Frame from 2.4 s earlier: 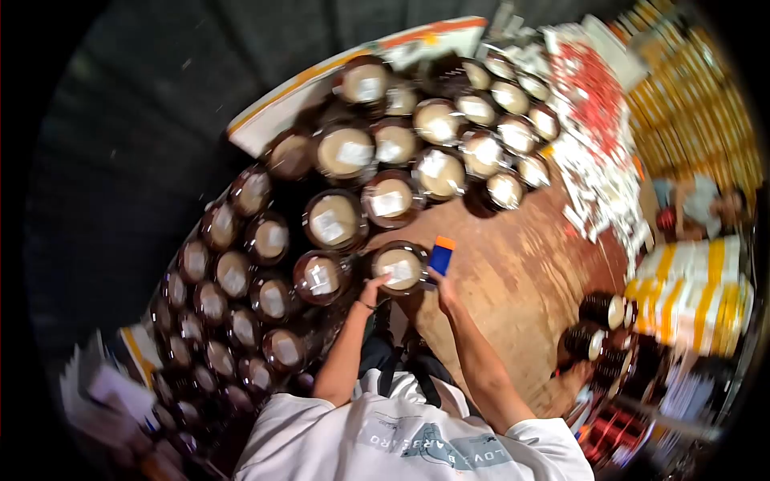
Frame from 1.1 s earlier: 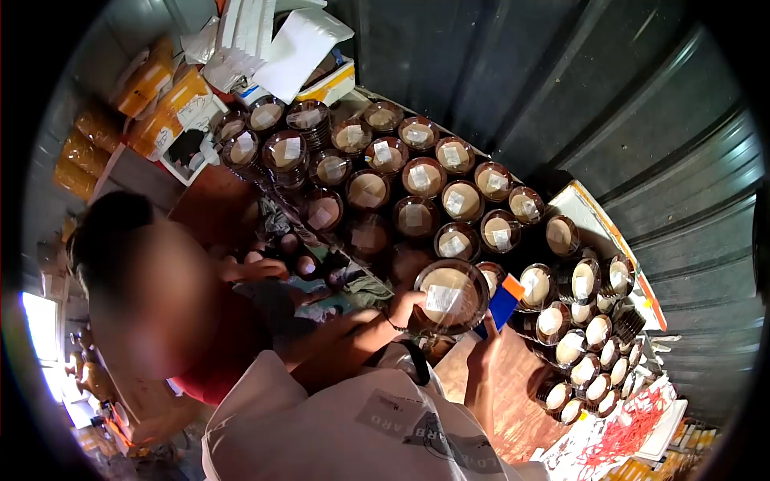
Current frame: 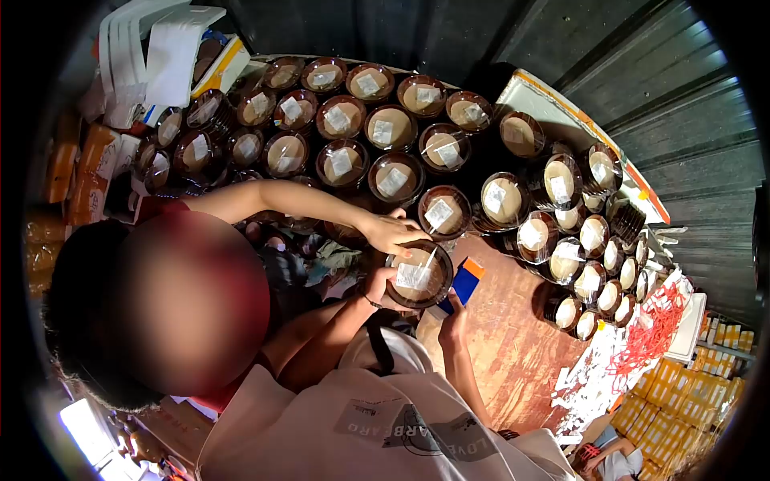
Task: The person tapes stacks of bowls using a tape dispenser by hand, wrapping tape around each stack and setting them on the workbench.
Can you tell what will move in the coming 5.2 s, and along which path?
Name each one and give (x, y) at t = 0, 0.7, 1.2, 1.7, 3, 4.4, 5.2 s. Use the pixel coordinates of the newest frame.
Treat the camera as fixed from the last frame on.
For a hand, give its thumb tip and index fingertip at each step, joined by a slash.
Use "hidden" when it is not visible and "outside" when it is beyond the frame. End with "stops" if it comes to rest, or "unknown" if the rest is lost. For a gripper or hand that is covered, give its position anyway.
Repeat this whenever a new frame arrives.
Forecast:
stack of brown bowls: (419, 273) (401, 253) stops
blue and orange tape dispenser: (464, 283) (441, 269) (451, 293) (457, 322) (452, 344) (401, 437) (422, 450)
left hand: (394, 270)/(400, 249) (378, 269)/(376, 260) (393, 296)/(398, 294) (388, 290)/(393, 290) (379, 251)/(395, 241) (433, 335)/(432, 343) (458, 357)/(458, 367)
right hand: (453, 289)/(448, 284) (434, 269)/(431, 266) (443, 293)/(439, 288) (453, 319)/(449, 316) (453, 337)/(449, 331) (398, 449)/(407, 438) (423, 452)/(422, 443)

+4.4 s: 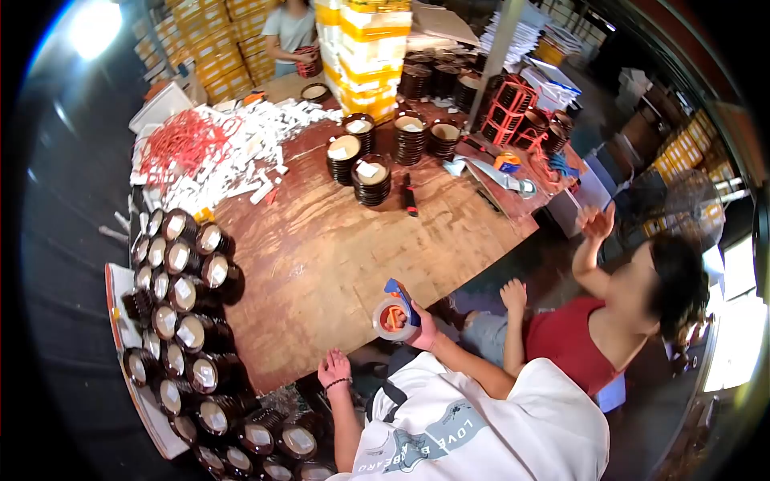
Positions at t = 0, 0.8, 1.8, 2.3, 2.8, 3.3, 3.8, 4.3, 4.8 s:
blue and orange tape dispenser: (397, 311) (398, 267) (388, 284) (360, 302) (360, 313) (385, 289) (408, 193) (403, 189) (388, 206)
stack of brown bowls: (372, 180) (372, 180) (372, 180) (372, 180) (372, 180) (372, 180) (372, 180) (374, 189) (365, 216)
left hand: (320, 357)/(327, 348) (309, 332)/(315, 323) (306, 310)/(312, 304) (294, 343)/(296, 336) (297, 354)/(299, 347) (308, 341)/(311, 334) (327, 229)/(336, 226) (352, 174)/(364, 176) (333, 213)/(342, 211)
right hand: (411, 299)/(395, 304) (396, 267)/(393, 275) (384, 292)/(390, 291) (360, 310)/(364, 308) (365, 324)/(371, 318) (380, 295)/(384, 298) (402, 191)/(400, 201) (397, 183)/(393, 189) (386, 206)/(380, 211)

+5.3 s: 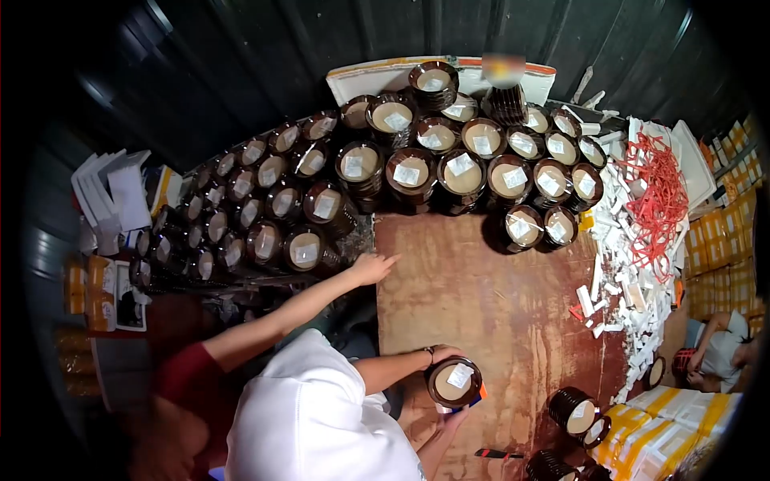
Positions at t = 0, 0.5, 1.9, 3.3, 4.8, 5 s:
blue and orange tape dispenser: (473, 398) (486, 407) (480, 410) (473, 449) (425, 461) (410, 442)
left hand: (410, 304)/(410, 300) (465, 345)/(474, 351) (475, 348)/(478, 362) (502, 388)/(501, 390) (412, 440)/(439, 442) (414, 412)/(417, 416)
right hand: (467, 396)/(462, 385) (482, 392)/(476, 391) (480, 403)/(478, 397) (458, 455)/(473, 445) (403, 479)/(425, 472) (387, 462)/(416, 448)

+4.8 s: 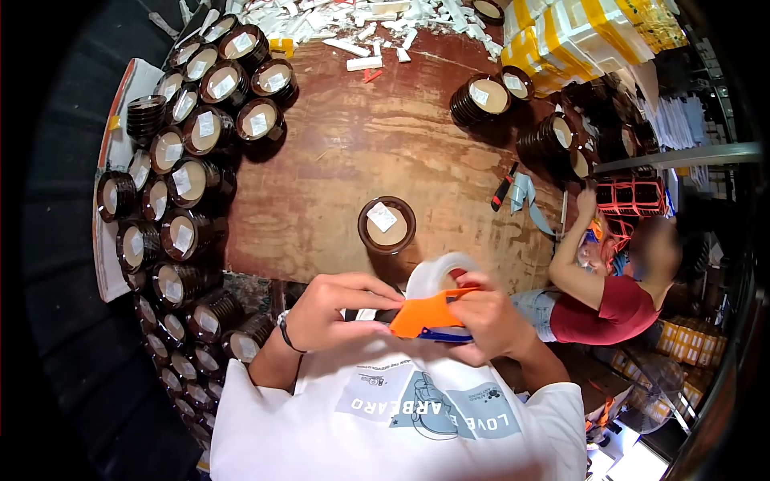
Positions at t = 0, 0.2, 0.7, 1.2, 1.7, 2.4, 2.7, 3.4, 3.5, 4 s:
blue and orange tape dispenser: (436, 308) (412, 314) (380, 304) (459, 259) (375, 262) (415, 256) (414, 256) (414, 250) (421, 251) (528, 242)
left hand: (384, 331)/(397, 301) (370, 306)/(380, 302) (342, 281)/(349, 285) (271, 214)/(275, 217) (349, 226)/(347, 227) (356, 224)/(354, 224) (345, 225)/(339, 217) (384, 236)/(352, 217) (383, 235)/(348, 224) (387, 232)/(356, 221)
right hand: (452, 336)/(450, 312) (429, 344)/(421, 309) (394, 330)/(393, 292) (467, 268)/(479, 266) (362, 276)/(409, 263) (413, 264)/(446, 263) (416, 265)/(447, 269) (415, 255)/(453, 269) (423, 254)/(456, 265) (537, 250)/(551, 243)

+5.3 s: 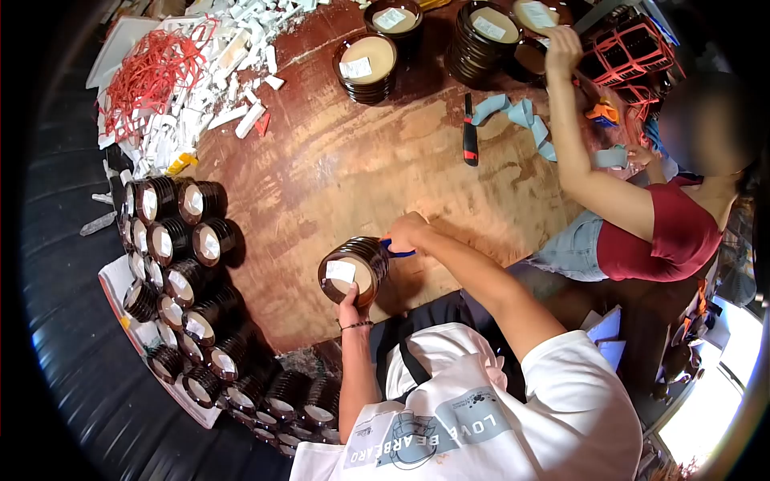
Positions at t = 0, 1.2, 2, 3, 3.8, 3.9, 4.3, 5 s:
blue and orange tape dispenser: (398, 247) (380, 214) (335, 214) (312, 358) (347, 352) (320, 372) (282, 372) (323, 353)
stack of brown bowls: (353, 273) (349, 269) (355, 278) (348, 275) (348, 275) (348, 275) (348, 275) (331, 288)
left hand: (352, 280)/(353, 273) (321, 261)/(339, 244) (337, 268)/(347, 254) (262, 385)/(273, 366) (286, 276)/(289, 274) (307, 272)/(308, 271) (341, 268)/(338, 267) (322, 304)/(291, 290)
right hand: (398, 243)/(405, 241) (374, 229)/(380, 218) (343, 216)/(337, 221) (328, 380)/(326, 358) (339, 370)/(367, 362) (307, 386)/(338, 381) (266, 384)/(296, 390) (312, 366)/(342, 359)

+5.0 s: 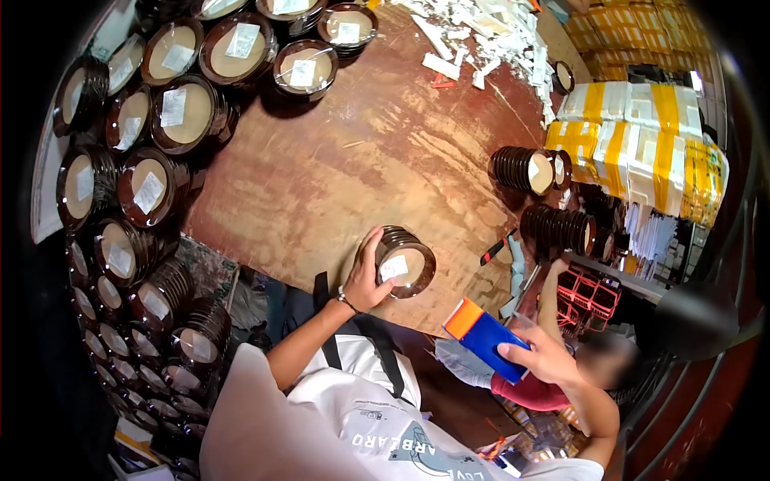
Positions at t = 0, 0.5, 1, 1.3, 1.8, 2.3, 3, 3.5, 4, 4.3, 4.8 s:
blue and orange tape dispenser: (487, 339) (498, 325) (442, 270) (406, 272) (431, 243) (441, 238) (440, 240) (422, 260) (461, 228) (466, 211) (424, 214)
stack of brown bowls: (402, 263) (397, 260) (397, 205) (381, 202) (382, 188) (458, 188) (465, 201) (475, 206) (465, 183) (461, 140) (449, 138)
left hand: (386, 269)/(376, 230) (383, 252)/(374, 230) (383, 172)/(385, 182) (358, 166)/(365, 180) (330, 162)/(323, 151) (437, 195)/(451, 153) (422, 217)/(466, 198) (451, 222)/(477, 197) (470, 165)/(460, 146) (456, 105)/(452, 113) (441, 104)/(441, 109)
right hand: (500, 347)/(497, 350) (503, 330)/(498, 331) (456, 260)/(440, 262) (419, 271)/(405, 276) (446, 240)/(433, 244) (456, 235)/(445, 229) (454, 234)/(445, 230) (434, 264)/(426, 254) (473, 229)/(453, 224) (473, 209)/(456, 223) (430, 220)/(421, 220)

